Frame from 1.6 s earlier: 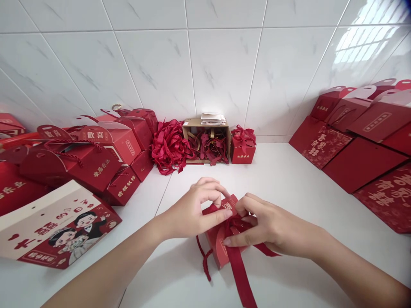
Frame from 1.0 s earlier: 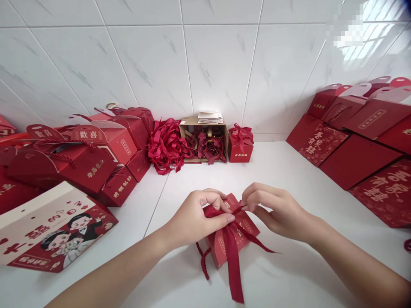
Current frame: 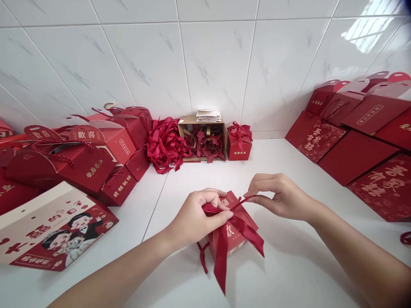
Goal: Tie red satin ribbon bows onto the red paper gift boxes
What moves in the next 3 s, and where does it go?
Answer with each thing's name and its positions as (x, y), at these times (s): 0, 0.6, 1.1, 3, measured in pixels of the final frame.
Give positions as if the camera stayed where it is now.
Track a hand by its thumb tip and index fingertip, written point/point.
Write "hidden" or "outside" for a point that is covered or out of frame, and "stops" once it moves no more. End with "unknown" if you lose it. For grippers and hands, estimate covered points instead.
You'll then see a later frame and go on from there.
left hand: (232, 214)/(214, 218) (231, 216)/(219, 219) (226, 199)/(216, 212) (210, 184)/(207, 183)
right hand: (249, 199)/(247, 204) (250, 198)/(252, 204) (240, 209)/(236, 207) unknown

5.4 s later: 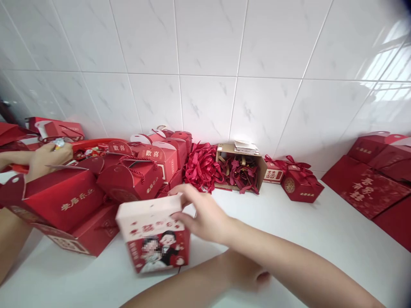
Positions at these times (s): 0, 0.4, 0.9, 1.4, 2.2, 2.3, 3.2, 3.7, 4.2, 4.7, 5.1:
gift box with cartoon wedding couple: (156, 235) (253, 191) (249, 220) (249, 217) (251, 217) (253, 214) (275, 211) (275, 211) (257, 218) (257, 205) (266, 195)
gold handle strap: hidden hidden hidden hidden (264, 168) (275, 172) (300, 248) (327, 266) (271, 227) (288, 195) (276, 198)
left hand: (279, 277)/(283, 270) (242, 191)/(232, 169) (243, 201)/(242, 207) (243, 203)/(242, 210) (245, 200)/(243, 203) (247, 196)/(240, 186) (288, 224)/(293, 223) (301, 236)/(303, 239) (258, 205)/(258, 196) (259, 190)/(250, 167) (261, 179)/(255, 173)
right hand: (177, 217)/(173, 197) (268, 176)/(273, 163) (265, 195)/(255, 195) (225, 169)/(225, 165) (271, 155)/(268, 147) (283, 157)/(280, 148) (298, 231)/(304, 229) (314, 246)/(309, 247) (289, 215)/(291, 217) (291, 190)/(290, 186) (282, 186)/(283, 182)

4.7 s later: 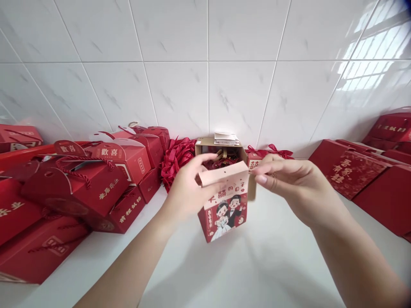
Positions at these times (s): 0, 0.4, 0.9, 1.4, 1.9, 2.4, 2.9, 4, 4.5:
gift box with cartoon wedding couple: (224, 202) (226, 190) (227, 201) (228, 202) (227, 201) (235, 200) (247, 187) (253, 190) (251, 194)
gold handle strap: (252, 187) (238, 192) (230, 203) (232, 206) (231, 203) (235, 206) (230, 173) (219, 193) (220, 195)
left hand: (227, 184)/(218, 159) (224, 171)/(217, 165) (225, 170)/(218, 170) (224, 170)/(222, 168) (225, 173)/(224, 173) (243, 190)/(226, 176) (219, 183)/(214, 189) (230, 181)/(230, 181) (231, 185)/(230, 184)
right hand: (255, 181)/(253, 175) (246, 177)/(245, 172) (235, 180)/(233, 178) (234, 180)/(229, 178) (236, 182)/(231, 180) (240, 177)/(252, 173) (254, 165)/(269, 165) (244, 200)/(260, 195) (243, 204)/(258, 200)

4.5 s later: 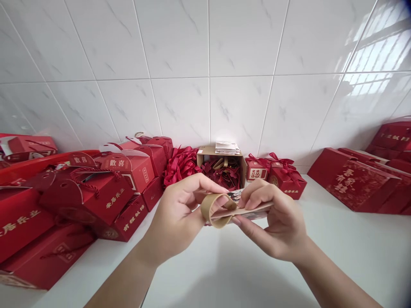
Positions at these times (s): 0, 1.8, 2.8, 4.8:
gift box with cartoon wedding couple: (244, 210) (233, 214) (227, 220) (313, 169)
gold handle strap: (216, 210) (214, 198) (216, 186) (314, 149)
left hand: (227, 200)/(225, 199) (223, 210)/(197, 153) (226, 195)/(220, 179) (230, 224)/(237, 222)
right hand: (238, 218)/(251, 215) (232, 211)/(251, 211) (229, 200)/(244, 199) (326, 170)/(333, 167)

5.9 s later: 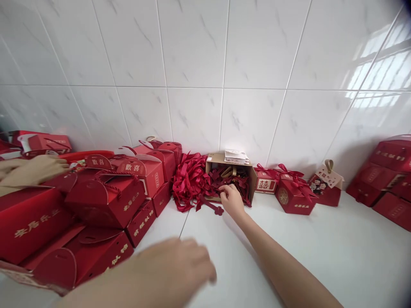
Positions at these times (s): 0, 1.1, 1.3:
long red satin ribbon: hidden (254, 212) (250, 224)
left hand: (205, 269)/(208, 266) (221, 244)/(233, 246) (165, 177)/(158, 166)
right hand: (217, 193)/(219, 191) (280, 165)/(286, 166) (302, 166)/(314, 166)

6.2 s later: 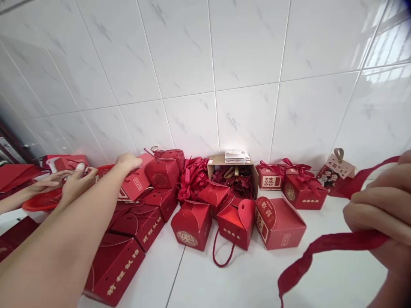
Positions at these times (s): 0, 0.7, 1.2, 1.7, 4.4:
long red satin ribbon: hidden hidden hidden outside (298, 299)
red gift box with rope handle: (236, 222) (236, 222) (236, 222) (236, 222) (247, 255)
open red gift box with white-lined flaps: (135, 184) (305, 149) outside stops
red gift box with white-lined flaps: (145, 165) (247, 160) (403, 230) hidden (348, 230)
left hand: (146, 162)/(142, 161) (279, 135)/(268, 133) (375, 210)/(389, 205) (252, 211)/(264, 222) unknown

